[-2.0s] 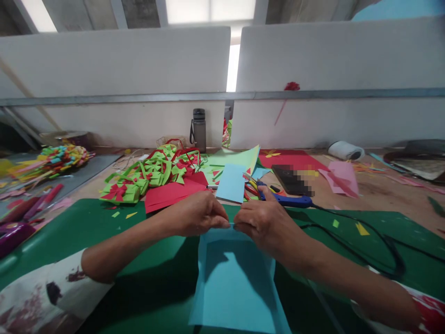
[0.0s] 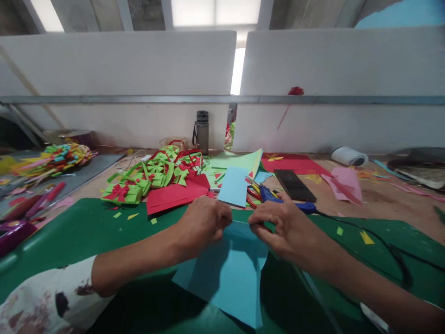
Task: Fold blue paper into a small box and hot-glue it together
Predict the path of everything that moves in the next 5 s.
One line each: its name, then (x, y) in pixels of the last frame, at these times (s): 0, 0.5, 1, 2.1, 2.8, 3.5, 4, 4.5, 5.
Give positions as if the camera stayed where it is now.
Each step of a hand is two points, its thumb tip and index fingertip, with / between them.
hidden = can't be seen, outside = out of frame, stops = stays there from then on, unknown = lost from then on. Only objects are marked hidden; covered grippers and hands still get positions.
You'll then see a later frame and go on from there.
creased blue paper box sheet: (226, 271) (232, 267) (241, 269) (241, 266) (247, 265) (252, 279) (254, 285) (249, 293) (247, 295)
left hand: (220, 223)/(224, 232) (225, 222)/(229, 233) (226, 223)/(233, 225) (236, 217)/(239, 224) (228, 218)/(230, 224) (216, 229)/(226, 234) (216, 232)/(227, 238) (215, 231)/(228, 240) (215, 231)/(226, 242)
right hand: (254, 222)/(254, 235) (234, 221)/(238, 230) (240, 218)/(243, 231) (242, 216)/(246, 230) (246, 216)/(251, 231) (241, 231)/(232, 235) (237, 231)/(235, 242) (231, 231)/(240, 242) (232, 234)/(239, 247)

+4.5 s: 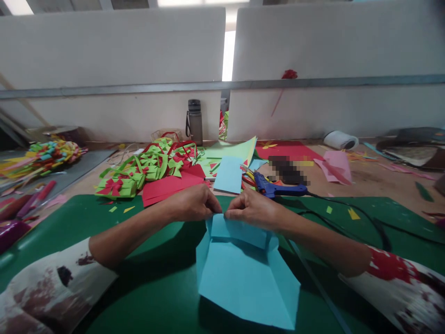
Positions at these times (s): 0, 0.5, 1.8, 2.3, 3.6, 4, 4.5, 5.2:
creased blue paper box sheet: (245, 269) (242, 271) (247, 272) (247, 267) (210, 267) (209, 265) (210, 267) (222, 272)
left hand: (211, 217)/(224, 224) (211, 217)/(222, 226) (211, 215)/(218, 221) (216, 217)/(213, 224) (216, 218)/(210, 227) (216, 217)/(209, 229) (214, 217)/(213, 226) (209, 219)/(203, 227)
right hand: (226, 215)/(235, 225) (228, 219)/(235, 230) (239, 217)/(236, 225) (236, 216)/(231, 223) (232, 217)/(236, 226) (234, 220)/(236, 226) unknown

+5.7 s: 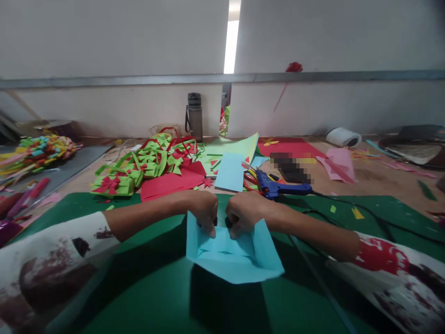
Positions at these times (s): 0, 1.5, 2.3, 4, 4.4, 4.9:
creased blue paper box sheet: (229, 252) (216, 265) (219, 257) (267, 260) (266, 262) (263, 262)
left hand: (215, 237)/(207, 230) (212, 228)/(206, 224) (212, 228)/(205, 223) unknown
right hand: (235, 235)/(236, 229) (235, 254)/(215, 258) (233, 246)/(209, 250) (248, 228)/(252, 227) (249, 225)/(252, 227) (250, 232)/(249, 230)

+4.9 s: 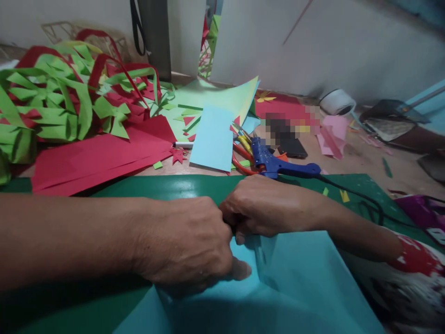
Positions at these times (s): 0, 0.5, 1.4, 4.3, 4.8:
creased blue paper box sheet: (261, 292) (257, 287) (231, 285) (222, 285) (233, 280)
left hand: (207, 272)/(238, 271) (214, 274)/(234, 262) (224, 284)/(241, 253) (202, 262)/(219, 253) (165, 252)/(194, 269)
right hand: (240, 235)/(240, 233) (239, 234)/(238, 231) (251, 212)/(239, 221) (250, 235)/(241, 244) unknown

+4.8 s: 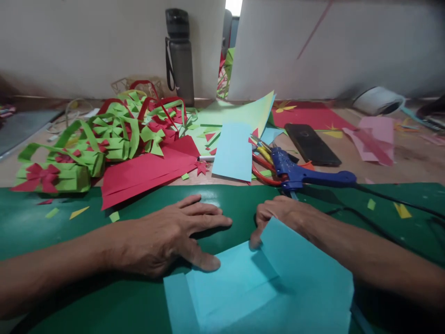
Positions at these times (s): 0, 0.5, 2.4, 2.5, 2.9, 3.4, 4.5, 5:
creased blue paper box sheet: (259, 289) (262, 302) (211, 210) (209, 213) (223, 246) (234, 229) (233, 223) (235, 224)
left hand: (192, 254)/(219, 273) (190, 246)/(208, 263) (177, 194)/(194, 153) (177, 195)/(193, 157) (211, 236)/(215, 185) outside/(252, 303) outside/(244, 290) outside/(245, 300)

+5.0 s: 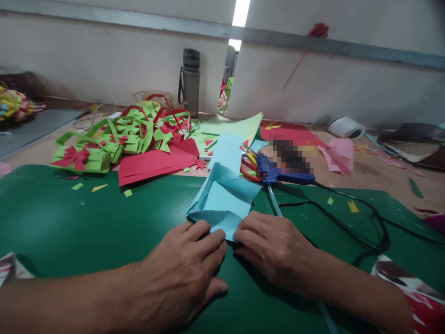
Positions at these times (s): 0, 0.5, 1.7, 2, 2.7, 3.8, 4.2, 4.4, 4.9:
left hand: (229, 283)/(226, 256) (223, 282)/(221, 252) (223, 282)/(222, 256) (225, 289)/(228, 248) (229, 296)/(232, 249) (221, 284)/(228, 255) (221, 290)/(228, 258) (227, 306)/(232, 247) (228, 302)/(231, 251)
right hand: (240, 246)/(239, 248) (237, 237)/(242, 251) (236, 229)/(243, 242) (235, 230)/(244, 243) (253, 240)/(232, 236) (258, 263)/(250, 258) (257, 259)/(251, 254) (258, 242)/(259, 250) (230, 231)/(239, 232)

